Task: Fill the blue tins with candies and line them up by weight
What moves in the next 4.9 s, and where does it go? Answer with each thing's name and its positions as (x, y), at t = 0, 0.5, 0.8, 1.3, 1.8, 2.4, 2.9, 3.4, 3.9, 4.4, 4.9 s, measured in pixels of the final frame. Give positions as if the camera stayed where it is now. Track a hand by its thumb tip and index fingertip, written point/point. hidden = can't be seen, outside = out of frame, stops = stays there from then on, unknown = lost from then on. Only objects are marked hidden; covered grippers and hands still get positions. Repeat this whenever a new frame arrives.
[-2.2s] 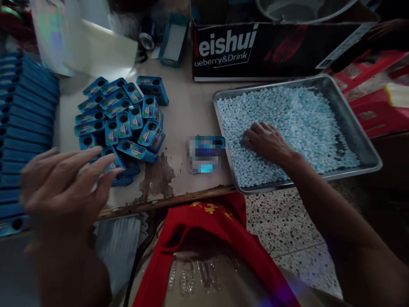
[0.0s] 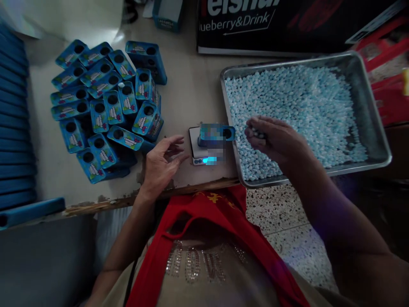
blue candy tin: (217, 134) (217, 134) (217, 134) (217, 134) (217, 133) (218, 135) (219, 135) (208, 132) (217, 133) (232, 126) (201, 125)
handful of pale blue candies: (257, 133) (241, 124) (233, 131) hidden hidden hidden hidden hidden hidden hidden hidden
left hand: (189, 155)/(185, 138) (184, 155)/(183, 138) (184, 155)/(185, 139) (190, 144)/(187, 134) (214, 136)/(216, 131) (216, 136)/(214, 135) (220, 128)/(215, 130) (259, 124)/(266, 106) (215, 146)/(209, 125) (230, 123)/(245, 118) (207, 136)/(189, 119)
right hand: (246, 119)/(251, 127) (234, 129)/(228, 135) (237, 131)/(219, 133) (263, 117)/(267, 110) (250, 130)/(249, 129) (250, 139)/(254, 137) (253, 139)/(252, 135) (278, 120)/(271, 124) (274, 118)/(266, 113) (254, 112)/(243, 120) (249, 119)/(246, 116)

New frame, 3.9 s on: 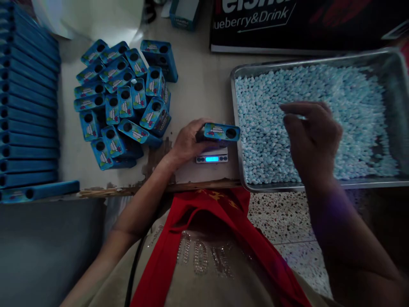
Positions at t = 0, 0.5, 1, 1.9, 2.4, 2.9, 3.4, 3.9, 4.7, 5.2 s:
blue candy tin: (221, 132) (235, 125) (204, 123) (215, 135) (215, 135) (215, 134) (149, 131) outside (10, 192) (44, 175)
blue candy tin: (135, 132) (135, 132) (135, 132) (135, 132) (135, 132) (135, 132) (140, 137) (145, 141) (196, 140) (210, 134)
left hand: (219, 145)/(214, 123) (234, 122)/(250, 118) (209, 134)/(193, 116) (187, 145)/(179, 128) (199, 141)/(186, 125) (213, 149)/(210, 124) (167, 141)/(155, 115) (45, 187)/(44, 167) (60, 178)/(52, 171) unknown
right hand: (281, 119)/(273, 113) (260, 112)/(249, 120) (254, 119)/(252, 116) (267, 107)/(274, 106) (246, 131)/(250, 133) (236, 132)/(231, 132) (255, 121)/(249, 117) (155, 131)/(143, 138) (206, 140)/(212, 141) (263, 139)/(264, 128)

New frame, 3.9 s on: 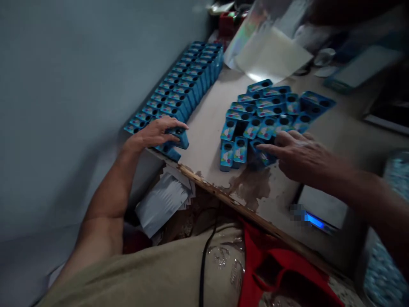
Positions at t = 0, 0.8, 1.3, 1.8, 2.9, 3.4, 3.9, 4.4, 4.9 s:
blue candy tin: (263, 153) (332, 184) (362, 189) (362, 189) (362, 189) (357, 191) outside (372, 186) (371, 196)
right hand: (279, 151)/(255, 149) (341, 191)/(348, 196) outside outside outside outside outside outside outside

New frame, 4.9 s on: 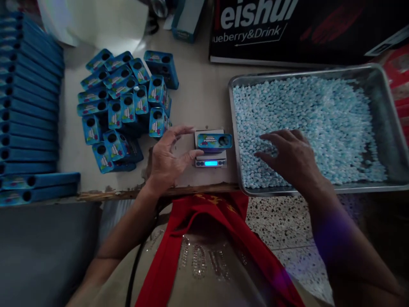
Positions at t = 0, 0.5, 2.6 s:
blue candy tin: (214, 142) (214, 142) (16, 165)
left hand: (204, 152)/(192, 129) (189, 150)/(183, 138) (30, 165)/(10, 150)
right hand: (259, 149)/(258, 139) (260, 149)/(257, 144) (196, 152)/(190, 150)

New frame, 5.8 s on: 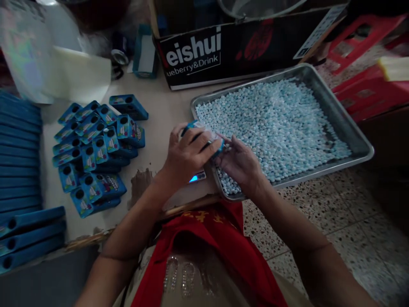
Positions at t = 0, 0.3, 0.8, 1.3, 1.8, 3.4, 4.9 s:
blue candy tin: (203, 138) (193, 149) (182, 162) (182, 162) (182, 162) (22, 213) (31, 214)
blue candy tin: (94, 188) (94, 188) (94, 188) (94, 188) (94, 188) (104, 197) (188, 160)
few pale blue candies: hidden (218, 147) (238, 152) hidden hidden hidden hidden
left hand: (211, 148)/(221, 146) (190, 153)/(183, 142) (177, 174)/(160, 156) (152, 180)/(145, 173) (163, 181)/(156, 169) (23, 216)/(26, 198) (113, 190)/(98, 181)
right hand: (226, 131)/(210, 139) (222, 133)/(215, 138) (227, 152)/(223, 149) (223, 154)/(223, 153) (226, 158)/(225, 156) (115, 185)/(112, 188) (227, 135)/(229, 138)

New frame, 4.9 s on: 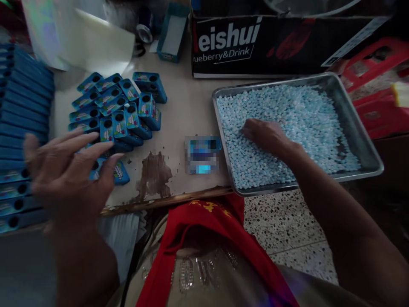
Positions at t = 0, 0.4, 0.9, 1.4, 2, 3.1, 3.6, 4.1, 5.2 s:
handful of pale blue candies: (248, 132) (270, 137) (226, 139) (230, 135) (255, 143) (223, 141) (221, 138) hidden hidden
left hand: (132, 162)/(122, 148) (174, 164)/(175, 156) (166, 165)/(166, 153) (166, 165)/(164, 148) (179, 163)/(175, 145) (171, 163)/(170, 150) (176, 162)/(175, 152) (175, 161)/(175, 151) (202, 159)/(201, 134)
right hand: (245, 130)/(245, 133) (264, 129)/(265, 133) (221, 143)/(218, 149) (217, 147)/(213, 142) (248, 136)/(251, 132) (216, 146)/(209, 151) (209, 145)/(203, 146) (240, 162)/(230, 150) (223, 143)/(228, 143)

